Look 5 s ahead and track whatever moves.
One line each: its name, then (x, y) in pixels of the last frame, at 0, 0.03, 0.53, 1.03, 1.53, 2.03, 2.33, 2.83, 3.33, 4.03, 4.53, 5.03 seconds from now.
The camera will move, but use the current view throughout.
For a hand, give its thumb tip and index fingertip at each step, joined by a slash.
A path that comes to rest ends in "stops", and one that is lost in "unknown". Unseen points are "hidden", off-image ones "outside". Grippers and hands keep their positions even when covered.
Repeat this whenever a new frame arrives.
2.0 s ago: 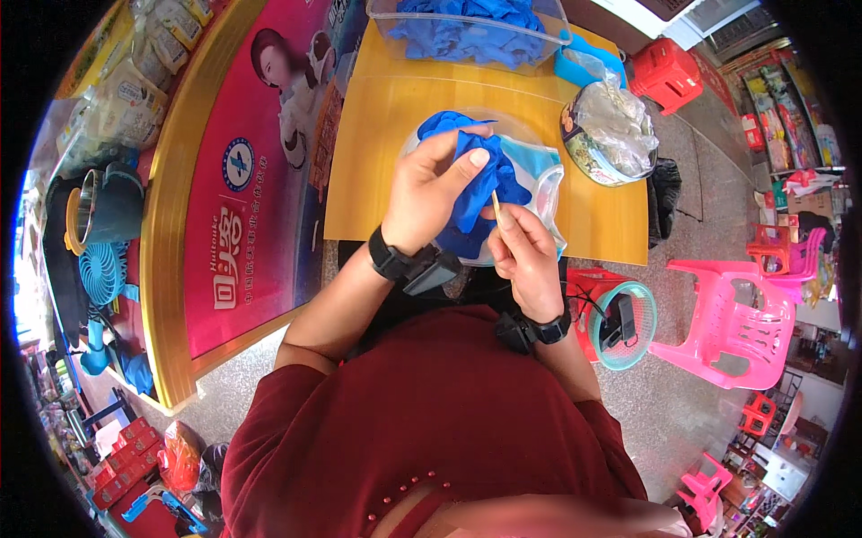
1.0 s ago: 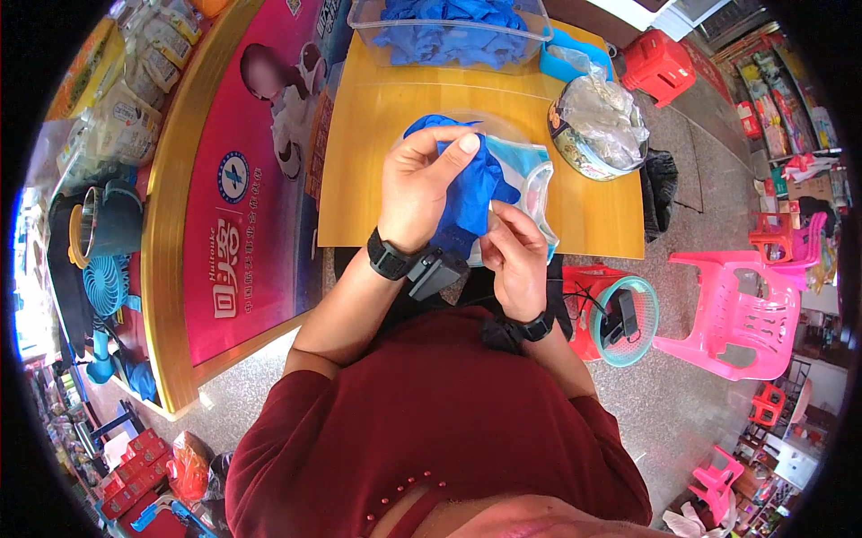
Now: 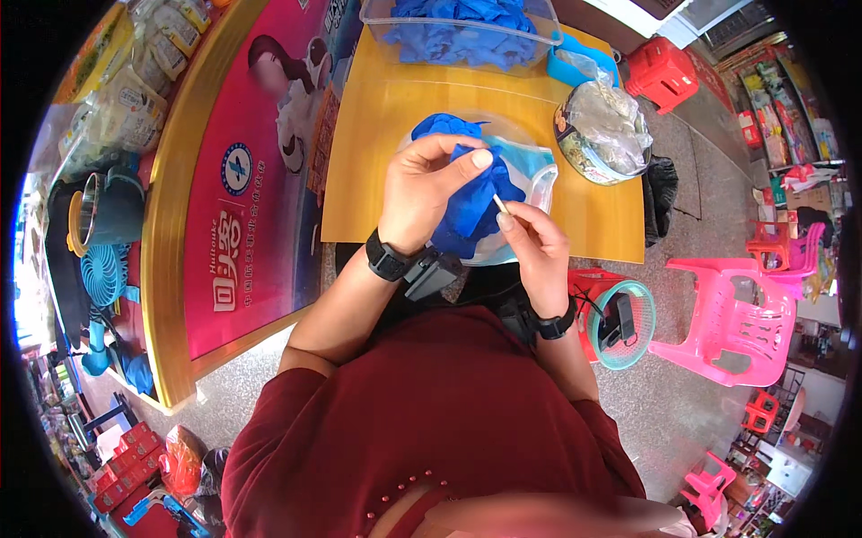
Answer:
blue fabric piece: (471, 195) (471, 198) (465, 195) (485, 154) (485, 165) (469, 185) (438, 168) (448, 186) (477, 174) (446, 176) stops
thin wooden stick: (498, 202) (499, 202) (487, 209) (489, 193) (500, 193) (492, 199) (488, 178) (537, 182) stops
small clear plastic bag of filling: hidden hidden hidden hidden hidden hidden hidden hidden hidden (601, 119) (620, 110) (618, 112)
left hand: (481, 159)/(480, 150) (485, 163)/(484, 155) (483, 165)/(484, 156) (466, 154)/(469, 129) (473, 171)/(473, 176) (481, 160)/(486, 174) (413, 130)/(436, 141) (430, 139)/(455, 150) (467, 188)/(466, 175) (432, 161)/(432, 158) stops
right hand: (503, 220)/(501, 205) (502, 221)/(501, 205) (497, 213)/(480, 217) (503, 212)/(490, 206) (513, 204)/(498, 201) (502, 208)/(492, 204) (507, 210)/(499, 204) (475, 189)/(471, 181) (474, 190)/(481, 188) (607, 118)/(607, 115) (633, 105)/(635, 100) (622, 119)/(621, 116)

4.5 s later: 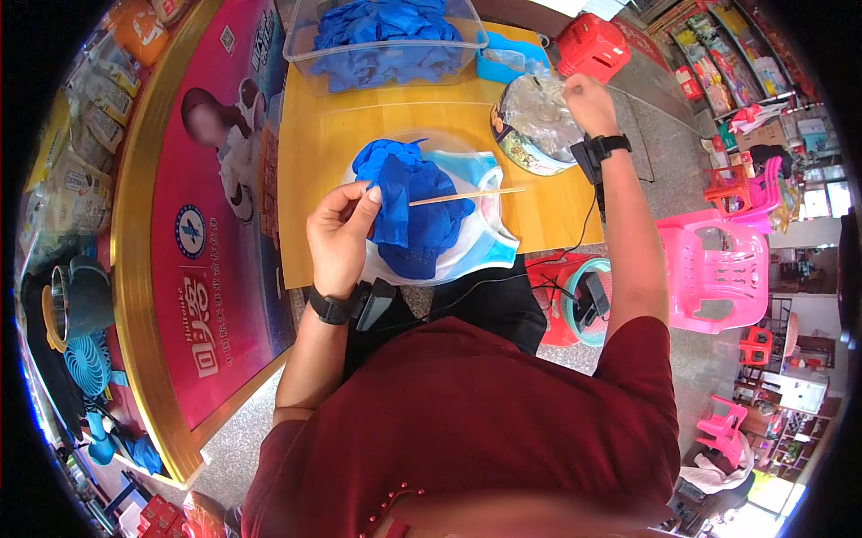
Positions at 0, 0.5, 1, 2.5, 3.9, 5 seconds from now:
blue fabric piece: (391, 199) (397, 198) (398, 196) (400, 216) (410, 227) (414, 235)
small clear plastic bag of filling: (555, 97) (553, 100) (580, 94) (433, 194) (439, 207) (432, 215)
left hand: (376, 192)/(375, 187) (380, 191)/(382, 187) (381, 189)/(382, 185) (399, 183)/(402, 175) (410, 188)/(411, 179) (411, 190)/(413, 186)
right hand: (568, 89)/(569, 84) (559, 107)/(557, 104) (604, 84)/(599, 82) (424, 187)/(422, 179) (427, 195)/(421, 186) (434, 196)/(427, 187)

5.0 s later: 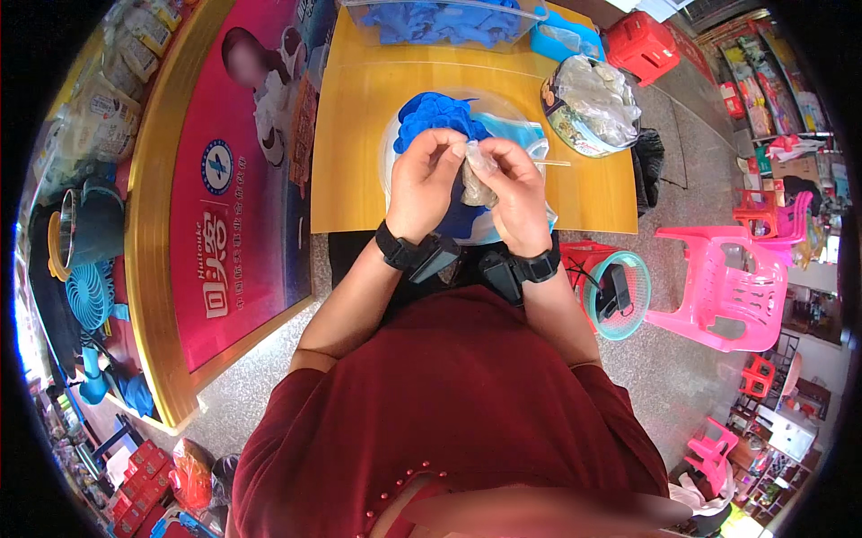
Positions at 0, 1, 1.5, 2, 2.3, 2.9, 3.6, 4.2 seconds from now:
left hand: (458, 147)/(461, 143) (460, 147)/(458, 143) (476, 165)/(476, 158) (475, 162)/(471, 153) (460, 153)/(455, 144) (471, 159)/(471, 152) stops
right hand: (483, 155)/(476, 145) (491, 155)/(484, 144) (489, 145)/(494, 143) (482, 150)/(486, 148) (493, 158)/(503, 137) (485, 161)/(488, 157) (485, 158)/(481, 143) (497, 158)/(500, 151)

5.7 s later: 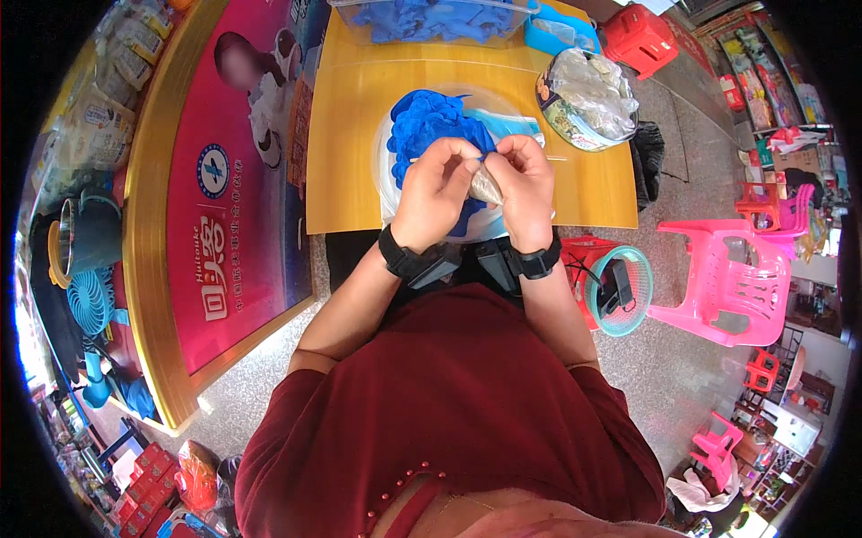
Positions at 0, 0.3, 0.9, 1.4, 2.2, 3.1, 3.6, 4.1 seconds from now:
blue fabric piece: (467, 204) (456, 180) (454, 189) stops
small clear plastic bag of filling: (483, 183) (486, 166) (490, 151) (490, 159) (491, 171) (497, 168) (488, 162) (476, 181)
left hand: (471, 162)/(474, 160) (486, 178)/(494, 143) (469, 159)/(466, 129) (460, 153)/(463, 147) (462, 151)/(463, 143) (472, 160)/(474, 150) (461, 147)/(460, 142) (467, 156)/(466, 143)
right hand: (489, 153)/(497, 149) (509, 147)/(504, 138) (496, 154)/(495, 139) (491, 161)/(488, 145) (473, 176)/(475, 161) (475, 169)/(479, 152) (470, 174)/(473, 157) (475, 168)/(467, 162)

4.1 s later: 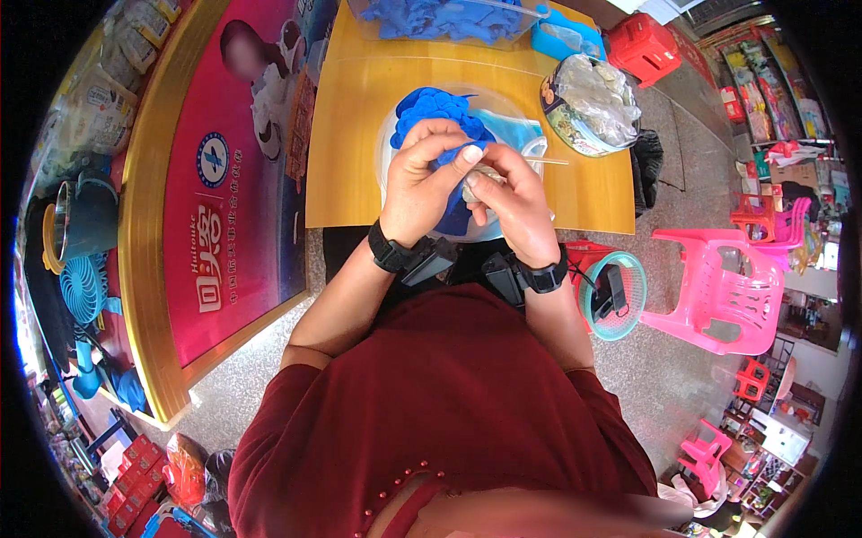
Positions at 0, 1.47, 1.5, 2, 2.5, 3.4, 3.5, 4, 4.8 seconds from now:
blue fabric piece: (455, 188) (465, 184) (463, 183) (460, 187) (456, 186) (455, 170) (453, 171) (457, 165) (492, 133)
small clear plastic bag of filling: (481, 182) (500, 172) (498, 169) (481, 186) (483, 178) (471, 192) (473, 189) (474, 196) (498, 151)
left hand: (473, 156)/(472, 143) (474, 155)/(471, 142) (474, 157)/(473, 149) (475, 157)/(475, 150) (471, 154)/(473, 147) (481, 163)/(482, 155) (478, 160)/(481, 151) (489, 165)/(488, 157) (476, 158)/(467, 125)
right hand: (480, 168)/(473, 162) (485, 180)/(491, 160) (484, 178)/(490, 158) (489, 166)/(486, 166) (474, 183)/(476, 169) (475, 180)/(477, 168) (475, 187)/(477, 172) (475, 179)/(475, 165) (502, 150)/(501, 145)

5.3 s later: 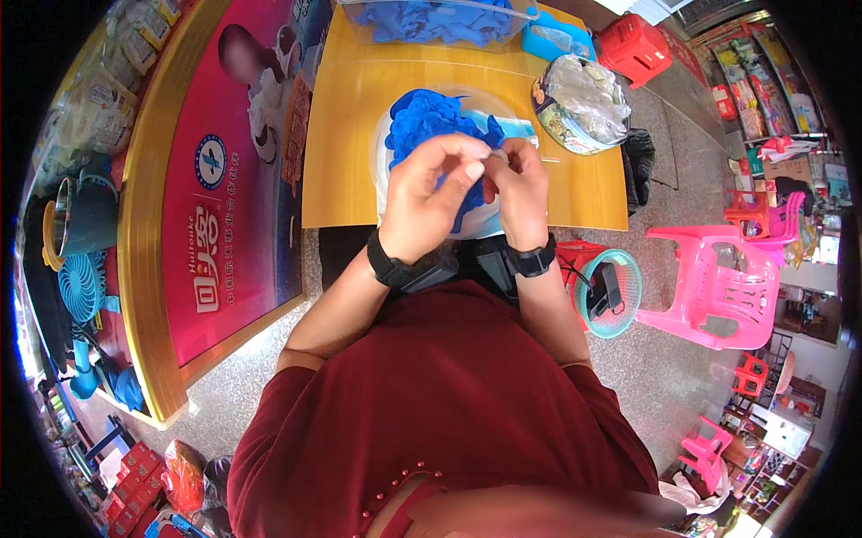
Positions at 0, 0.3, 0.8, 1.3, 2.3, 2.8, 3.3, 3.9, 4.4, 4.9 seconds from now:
blue fabric piece: (490, 139) (487, 137) (490, 145) (449, 173) (464, 152) (470, 172) (460, 135) (457, 138) (494, 168) (452, 160)
small clear plastic bag of filling: (496, 157) (486, 163) (504, 164) (462, 187) hidden hidden hidden hidden hidden hidden
left hand: (478, 171)/(481, 149) (465, 159)/(466, 136) (478, 169)/(475, 138) (464, 150)/(466, 150) (476, 154)/(479, 141) (460, 144)/(476, 161) (459, 146)/(476, 140) (479, 156)/(466, 143) (509, 193)/(502, 137) (440, 133)/(448, 139)
right hand: (483, 159)/(495, 154) (488, 159)/(500, 154) (495, 166)/(510, 157) (465, 187)/(469, 177) (458, 168)/(468, 167) (483, 168)/(488, 157) (465, 184)/(470, 137) (485, 168)/(496, 134) (524, 139)/(515, 140) (456, 192)/(464, 166)

